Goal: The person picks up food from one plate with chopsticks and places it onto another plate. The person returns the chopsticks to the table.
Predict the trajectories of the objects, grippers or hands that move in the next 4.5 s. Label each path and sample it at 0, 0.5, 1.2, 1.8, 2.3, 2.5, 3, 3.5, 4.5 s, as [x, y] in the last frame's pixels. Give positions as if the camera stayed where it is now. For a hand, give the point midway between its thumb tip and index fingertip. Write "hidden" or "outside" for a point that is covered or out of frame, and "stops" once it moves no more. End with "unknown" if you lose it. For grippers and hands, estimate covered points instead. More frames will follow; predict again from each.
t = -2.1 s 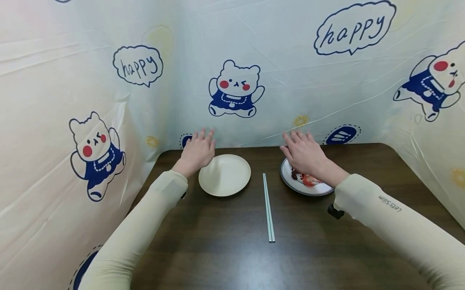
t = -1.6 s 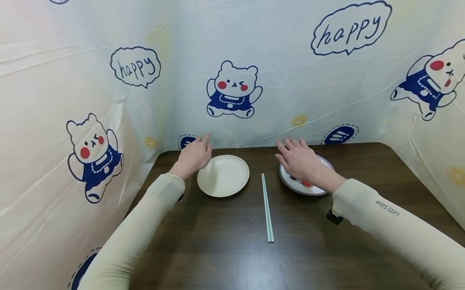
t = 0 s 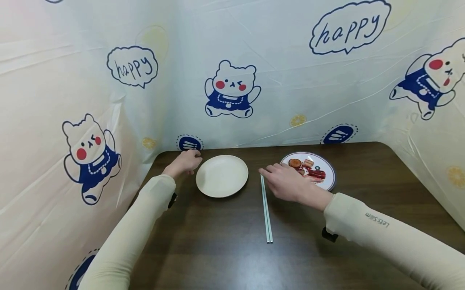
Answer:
left hand: [193, 156] [193, 162] [193, 168] stops
right hand: [256, 177] [259, 195] [262, 205] [262, 210] [263, 212] [263, 211] [262, 212] [261, 213] [259, 218]

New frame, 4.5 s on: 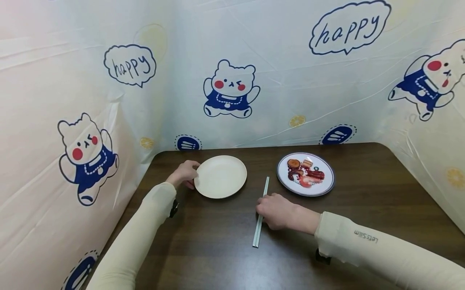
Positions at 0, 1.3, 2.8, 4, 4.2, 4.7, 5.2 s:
right hand: [258, 219] [254, 221] [245, 221] [245, 224] [245, 225] stops

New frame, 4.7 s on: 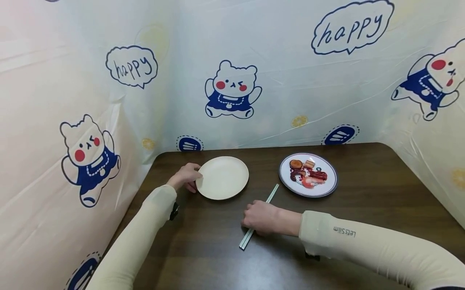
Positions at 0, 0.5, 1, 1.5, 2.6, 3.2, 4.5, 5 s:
pair of pale green chopsticks: [259, 217] [260, 217] [261, 216] [261, 217] [259, 206] [262, 196] [271, 184] [274, 181]
right hand: [246, 228] [245, 228] [243, 228] [244, 228] [245, 213] [247, 202] [254, 183] [257, 179]

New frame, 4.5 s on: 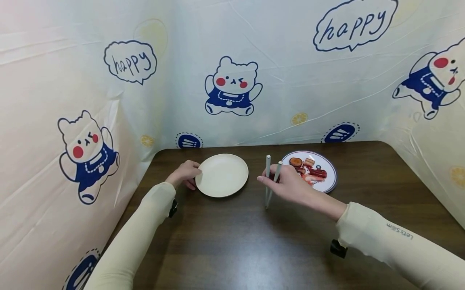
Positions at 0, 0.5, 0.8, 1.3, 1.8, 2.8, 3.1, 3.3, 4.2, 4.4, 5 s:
pair of pale green chopsticks: [271, 182] [274, 179] [274, 179] [276, 178] [276, 177] [279, 175] [284, 169] [287, 166] [297, 160] [298, 159] [306, 156]
right hand: [254, 181] [257, 177] [257, 179] [261, 178] [261, 173] [263, 174] [270, 164] [275, 159] [288, 149] [289, 149] [299, 146]

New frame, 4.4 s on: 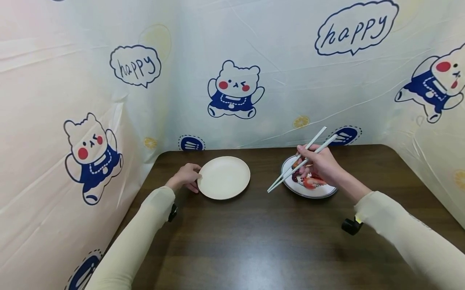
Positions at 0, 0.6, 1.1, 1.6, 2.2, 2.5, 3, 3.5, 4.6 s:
pair of pale green chopsticks: [300, 161] [307, 159] [313, 159] [325, 155] [336, 158] [342, 159] [348, 157] [347, 158] [343, 160]
right hand: [291, 151] [300, 148] [307, 148] [317, 147] [329, 149] [334, 151] [339, 149] [337, 150] [335, 152]

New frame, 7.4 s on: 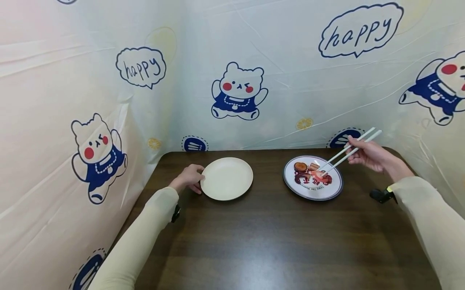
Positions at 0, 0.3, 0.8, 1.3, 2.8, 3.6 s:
pair of pale green chopsticks: [346, 152] [344, 153] [337, 152] [332, 153] [303, 151] [290, 151]
orange-pink shrimp: [317, 175] [314, 175] [310, 175] [305, 177] [277, 173] [265, 174]
right hand: [343, 144] [340, 144] [333, 144] [327, 144] [300, 141] [286, 142]

